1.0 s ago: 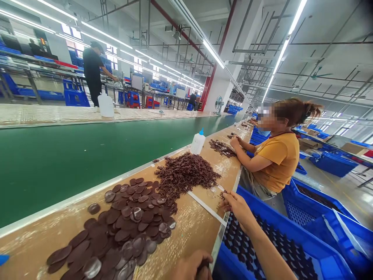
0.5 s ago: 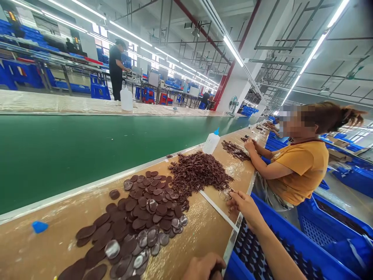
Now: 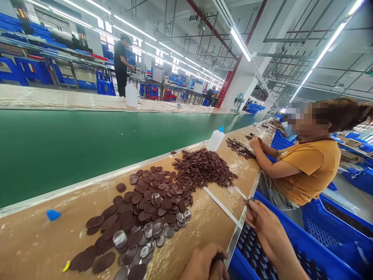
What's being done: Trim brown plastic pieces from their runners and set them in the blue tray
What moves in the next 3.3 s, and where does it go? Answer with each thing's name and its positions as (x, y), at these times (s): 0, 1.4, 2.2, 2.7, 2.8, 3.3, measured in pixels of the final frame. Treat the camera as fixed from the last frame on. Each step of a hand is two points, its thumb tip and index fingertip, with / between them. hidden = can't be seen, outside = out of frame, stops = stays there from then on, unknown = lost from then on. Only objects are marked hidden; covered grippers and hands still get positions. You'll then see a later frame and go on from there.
brown plastic piece with legs: (248, 202) (229, 262) (212, 249) stops
brown oval plastic shell: (217, 258) (214, 251) (208, 249) (210, 251) stops
left hand: (224, 265)/(228, 261) (226, 255)/(225, 261) (212, 252)/(212, 251) (213, 254)/(213, 251) (214, 254)/(214, 252) (215, 259)/(218, 248)
right hand: (248, 201)/(248, 208) (231, 263)/(223, 249) (215, 254)/(209, 250) (215, 255)/(209, 249) (216, 253)/(210, 250) (219, 252)/(215, 247)

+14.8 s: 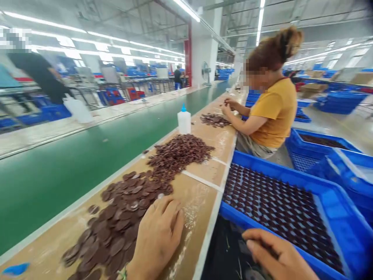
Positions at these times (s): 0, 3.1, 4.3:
brown plastic piece with legs: hidden (204, 215) (206, 163)
right hand: (244, 242)/(238, 240) (206, 219)/(204, 224) (205, 161)/(207, 163)

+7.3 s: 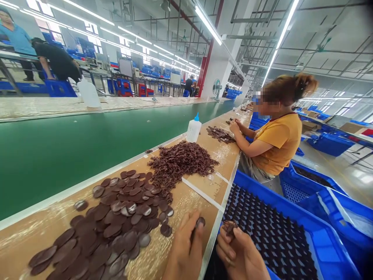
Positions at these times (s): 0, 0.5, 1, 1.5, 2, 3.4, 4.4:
brown plastic piece with legs: (229, 228) (216, 232) (215, 225) (202, 223) (199, 222) (200, 229) (201, 228)
brown oval plastic shell: (200, 222) (195, 220) (198, 220) (195, 217) (194, 221) (196, 231) (198, 230)
left hand: (200, 226)/(200, 212) (197, 217)/(196, 220) (201, 221)/(202, 220) (200, 221)/(199, 222) (198, 224)/(197, 224) (200, 237)/(203, 237) (202, 235)/(204, 237)
right hand: (232, 227)/(226, 236) (220, 233)/(212, 227) (221, 227)/(214, 220) (204, 228)/(200, 221) (201, 227)/(198, 216) (204, 228)/(202, 220) (206, 228)/(202, 220)

